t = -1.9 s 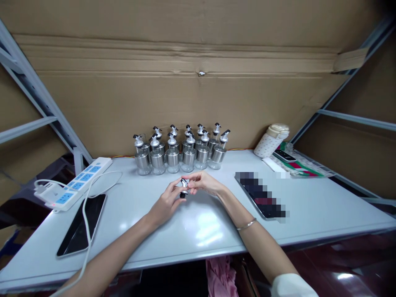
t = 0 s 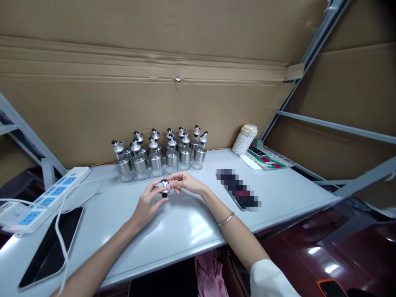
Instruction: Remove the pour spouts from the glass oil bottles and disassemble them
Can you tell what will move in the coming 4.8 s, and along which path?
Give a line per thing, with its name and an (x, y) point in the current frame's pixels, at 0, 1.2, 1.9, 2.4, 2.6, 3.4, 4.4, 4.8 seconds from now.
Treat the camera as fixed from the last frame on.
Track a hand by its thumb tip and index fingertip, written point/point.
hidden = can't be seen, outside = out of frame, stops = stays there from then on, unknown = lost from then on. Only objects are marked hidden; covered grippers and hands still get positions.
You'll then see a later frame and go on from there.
silver pour spout: (165, 186) (173, 196) (172, 196) (164, 185) (166, 180) (191, 170) (186, 158) (182, 160)
glass oil bottle with steel sleeve: hidden hidden hidden hidden hidden hidden (159, 176) (169, 191)
black spout stopper: (165, 195) (171, 206) (170, 206) (163, 194) (165, 187) hidden hidden (181, 165)
left hand: (166, 197)/(168, 190) (170, 208)/(176, 202) (170, 207)/(175, 200) (164, 195)/(166, 188) (162, 191)/(165, 181) (112, 148)/(106, 142) (155, 155)/(142, 137) (172, 178)/(166, 162)
right hand: (169, 184)/(164, 182) (181, 195)/(171, 197) (178, 196)/(169, 195) (167, 183)/(162, 185) (168, 175)/(165, 177) (190, 160)/(194, 173) (183, 162)/(182, 154) (186, 166)/(181, 157)

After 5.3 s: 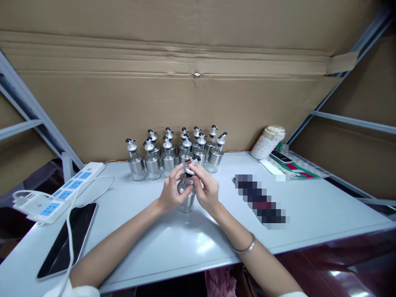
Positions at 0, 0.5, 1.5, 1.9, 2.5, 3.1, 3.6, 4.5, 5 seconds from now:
silver pour spout: (190, 169) (188, 173) (156, 174) (131, 157) (134, 147) (135, 147) (136, 148) (133, 147) (132, 147)
glass oil bottle with steel sleeve: (186, 196) (184, 198) (160, 198) (135, 177) (138, 167) (139, 165) (139, 166) (137, 165) (135, 166)
glass oil bottle with steel sleeve and spout: (137, 165) (137, 165) (137, 165) (137, 165) (136, 151) (137, 155) stops
left hand: (191, 186)/(182, 165) (191, 187)/(186, 170) (161, 187)/(165, 177) (137, 170)/(130, 149) (145, 157)/(135, 143) (151, 163)/(138, 146) (148, 163)/(137, 145) (145, 168)/(135, 149) (135, 152)/(133, 145)
right hand: (196, 177)/(187, 168) (195, 183)/(188, 176) (198, 174)/(200, 163) (203, 169)/(205, 161) (200, 169)/(199, 163) (175, 170)/(175, 169) (228, 140)/(215, 143) unknown

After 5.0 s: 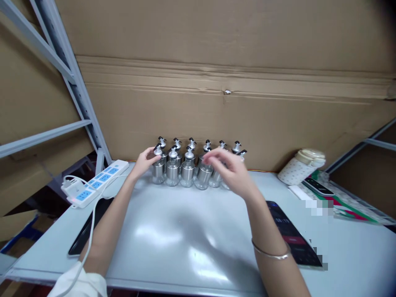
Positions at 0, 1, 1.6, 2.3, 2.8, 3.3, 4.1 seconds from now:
silver pour spout: (158, 151) (155, 152) (193, 173) (201, 184) (200, 185) (214, 177) (222, 173)
glass oil bottle with steel sleeve: (158, 169) (157, 172) (186, 200) (195, 212) (196, 212) (204, 213) (157, 170)
black spout stopper: hidden hidden hidden hidden hidden (213, 186) (220, 179)
left hand: (160, 156)/(158, 148) (157, 152)/(156, 153) (195, 178)/(195, 179) (201, 189)/(204, 181) (200, 193)/(204, 187) (207, 199)/(212, 197) (157, 151)/(153, 148)
right hand: (210, 159)/(205, 162) (184, 213)/(192, 195) (202, 182)/(194, 180) (206, 189)/(197, 189) (207, 189)/(195, 187) (223, 177)/(208, 180) (227, 173)/(219, 177)

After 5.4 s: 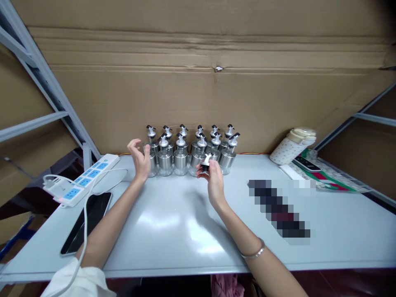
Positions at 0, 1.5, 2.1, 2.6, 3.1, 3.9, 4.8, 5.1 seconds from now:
silver pour spout: (207, 161) (190, 176) (191, 179) (192, 182) (186, 175) (189, 175) (185, 172) (189, 178)
black spout stopper: (205, 168) (188, 182) (189, 185) (190, 186) (184, 181) (187, 182) (184, 178) (188, 183)
small black spout lever: hidden (192, 170) hidden hidden (201, 178) (203, 185) stops
left hand: (149, 146)/(143, 143) (195, 183)/(190, 175) (196, 186)/(194, 180) (196, 188)/(194, 180) (190, 182)/(187, 178) (192, 182)/(189, 179) (190, 180)/(190, 177) (192, 185)/(192, 181)
right hand: (211, 160)/(203, 163) (190, 175)/(191, 169) (189, 178)/(190, 172) (191, 174)/(196, 182) (201, 172)/(207, 182) (199, 168)/(195, 173) (199, 167)/(201, 178) (196, 170)/(197, 175)

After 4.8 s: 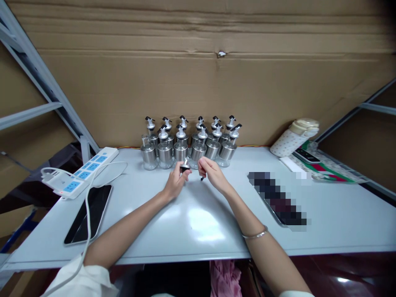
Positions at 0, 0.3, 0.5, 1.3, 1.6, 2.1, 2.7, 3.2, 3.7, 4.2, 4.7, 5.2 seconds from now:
silver pour spout: (185, 164) (190, 170) (189, 170) (195, 174) (195, 173) (190, 168) (183, 175) (186, 180) (184, 176) stops
black spout stopper: (184, 170) (188, 175) (187, 175) hidden hidden (188, 174) (181, 180) (183, 183) (183, 179) (187, 174) stops
left hand: (190, 171)/(190, 169) (192, 177)/(192, 173) (191, 178)/(191, 173) (199, 181)/(197, 176) (197, 180)/(197, 174) (193, 173)/(191, 172) (186, 180)/(186, 180) (186, 181)/(184, 188) (184, 180)/(182, 179) (177, 174)/(178, 173) (184, 180)/(181, 176) (180, 179)/(181, 176)
right hand: (199, 159)/(202, 169) (197, 161)/(197, 167) (196, 161)/(194, 168) (198, 161)/(207, 174) (198, 160)/(202, 173) (207, 175)/(205, 175) (210, 188)/(206, 189) (196, 172)/(191, 170) (189, 175)/(188, 171) (188, 180)/(189, 180) (192, 172)/(193, 189) (190, 171)/(193, 184)

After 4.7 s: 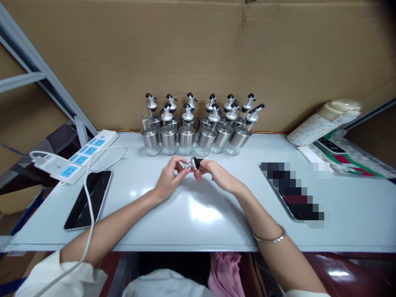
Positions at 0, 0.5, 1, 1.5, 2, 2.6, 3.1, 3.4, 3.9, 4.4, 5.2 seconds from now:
silver pour spout: (191, 163) (189, 164) (191, 165) (188, 171) (189, 170) (190, 165) (184, 161) (172, 155) (181, 193) stops
black spout stopper: (199, 163) (196, 164) (197, 165) (198, 170) (198, 170) (199, 165) (190, 163) (190, 159) (187, 164) (185, 166) hidden
left hand: (189, 169)/(186, 164) (185, 168)/(187, 165) (186, 170)/(188, 165) (186, 176)/(178, 166) (183, 164)/(180, 175) (188, 171)/(184, 162) (178, 155)/(177, 163) (169, 145)/(166, 162) (179, 189)/(178, 193) (180, 194)/(178, 192) (162, 153)/(160, 157)
right hand: (199, 160)/(199, 179) (197, 160)/(200, 173) (193, 161)/(198, 171) (194, 171)/(196, 175) (196, 172)/(197, 176) (197, 160)/(199, 176) (190, 164)/(188, 168) (195, 164)/(189, 157) (191, 166)/(186, 163) (194, 164)/(190, 157) (161, 120)/(166, 108)

